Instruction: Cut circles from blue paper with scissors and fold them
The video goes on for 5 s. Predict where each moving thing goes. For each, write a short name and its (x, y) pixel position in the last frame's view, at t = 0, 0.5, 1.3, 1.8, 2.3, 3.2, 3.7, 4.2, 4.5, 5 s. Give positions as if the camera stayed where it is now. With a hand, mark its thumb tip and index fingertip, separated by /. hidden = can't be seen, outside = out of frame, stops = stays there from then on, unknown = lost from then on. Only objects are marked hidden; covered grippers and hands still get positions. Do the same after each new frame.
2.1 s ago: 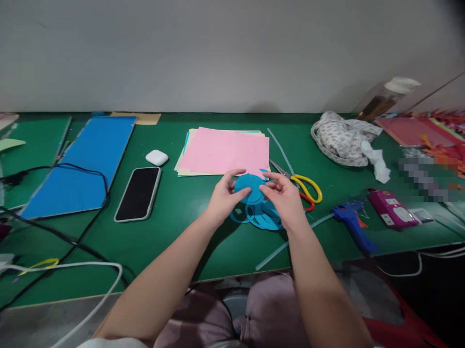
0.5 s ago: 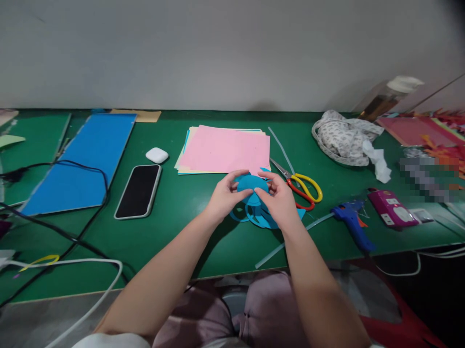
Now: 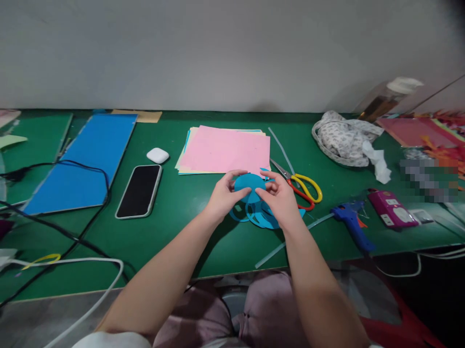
blue paper circle: (250, 188) (250, 187) (237, 179) (244, 143) (259, 123) (273, 138) (269, 134) (272, 135) stops
scissors with red and yellow handles: (296, 184) (296, 184) (290, 182) (312, 169) (291, 180) stops
left hand: (253, 190)/(247, 173) (253, 190)/(246, 175) (241, 180)/(230, 167) (246, 144)/(222, 125) (265, 125)/(236, 109) (277, 141)/(257, 120) (272, 137)/(253, 113) (274, 139)/(255, 116) stops
right hand: (256, 190)/(259, 173) (257, 188)/(261, 171) (299, 192)/(296, 175) (301, 176)/(319, 159) (265, 195)/(272, 168) (273, 201)/(270, 168) (279, 202)/(279, 163) (272, 195)/(276, 164) (267, 197)/(277, 163) (271, 200)/(276, 164)

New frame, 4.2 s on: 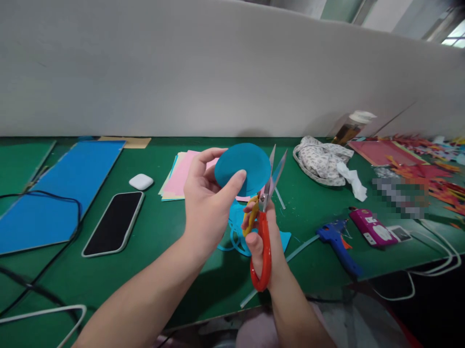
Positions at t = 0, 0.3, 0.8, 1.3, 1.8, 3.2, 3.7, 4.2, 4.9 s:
blue paper circle: (243, 170) (243, 170) (244, 170) (244, 171) (244, 170) (239, 166) (236, 166) (230, 164) (224, 163)
left hand: (245, 174)/(227, 155) (246, 173)/(227, 154) (247, 174)/(228, 154) (247, 173)/(228, 154) (247, 174)/(229, 155) (242, 170)/(225, 148) (238, 168)/(222, 145) (233, 167)/(218, 140) (227, 165)/(213, 135)

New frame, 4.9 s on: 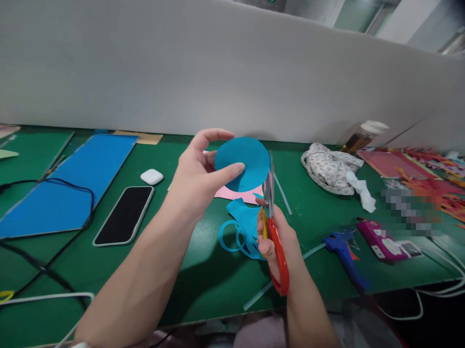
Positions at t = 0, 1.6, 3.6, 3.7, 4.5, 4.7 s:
blue paper circle: (242, 164) (237, 166) (239, 178) (237, 178) (235, 181) (235, 183)
scissors with red and yellow handles: (270, 218) (270, 221) hidden (276, 223) (277, 224) (281, 221)
left hand: (245, 166)/(233, 137) (241, 167)/(230, 136) (245, 177)/(239, 147) (244, 177)/(239, 147) (241, 179)/(237, 150) (241, 181)/(239, 153)
right hand: (255, 234)/(258, 197) (249, 247)/(257, 200) unknown

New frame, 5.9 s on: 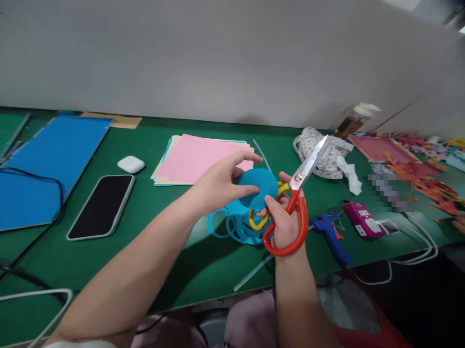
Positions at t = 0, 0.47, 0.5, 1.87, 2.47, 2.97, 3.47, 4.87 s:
blue paper circle: (257, 189) (247, 176) (244, 170) (242, 158) (242, 158) (242, 158) (241, 157) (238, 154)
scissors with red and yellow handles: (289, 200) (290, 197) (290, 196) (258, 203) stops
left hand: (258, 190)/(261, 163) (252, 176)/(250, 149) (250, 172)/(246, 144) (245, 158)/(229, 141) (245, 157)/(228, 140) (246, 158)/(228, 140) (246, 157)/(228, 139) (240, 154)/(225, 135)
right hand: (266, 194)/(282, 172) (276, 191)/(282, 173) (277, 192)/(281, 172) (240, 217)/(249, 188) (242, 215)/(249, 188) (244, 213)/(248, 188) (245, 209)/(248, 189) (246, 209)/(247, 191)

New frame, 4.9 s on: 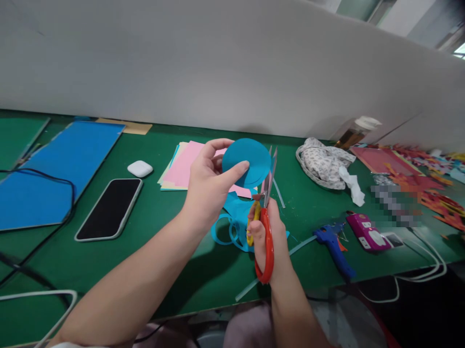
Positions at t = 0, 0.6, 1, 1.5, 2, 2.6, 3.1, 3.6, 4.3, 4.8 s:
blue paper circle: (246, 163) (244, 162) (242, 161) (239, 160) (236, 159) (231, 157) (228, 158) (236, 165) (243, 172) (243, 172)
left hand: (249, 163)/(236, 145) (248, 163)/(235, 143) (246, 163)/(234, 142) (243, 162)/(230, 140) (241, 161)/(228, 137) (234, 159)/(223, 132) (232, 158)/(221, 130) (239, 166)/(231, 137) (246, 172)/(241, 141) (245, 173)/(242, 142)
right hand: (253, 216)/(253, 198) (250, 219)/(250, 199) (249, 217)/(250, 200) (247, 219)/(250, 200) (246, 222)/(248, 202) (242, 224)/(246, 201) (242, 227)/(246, 203) (241, 230)/(249, 194) (258, 236)/(252, 195) (243, 228)/(252, 192)

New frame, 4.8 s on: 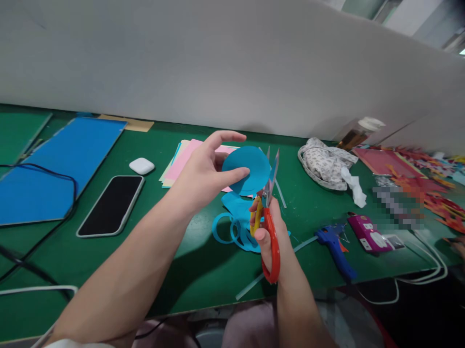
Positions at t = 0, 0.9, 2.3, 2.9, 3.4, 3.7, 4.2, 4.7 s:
blue paper circle: (246, 171) (247, 173) (240, 170) (237, 169) (233, 169) (231, 170) (229, 171) (227, 172)
left hand: (249, 172)/(246, 141) (251, 173)/(247, 142) (245, 172)/(240, 137) (240, 170)/(236, 134) (237, 171)/(234, 134) (234, 173)/(233, 134) (232, 173)/(233, 135) (231, 173)/(232, 136)
right hand: (246, 228)/(255, 191) (262, 234)/(255, 198) (258, 224)/(249, 192) (256, 225)/(252, 192) (255, 232)/(250, 203) stops

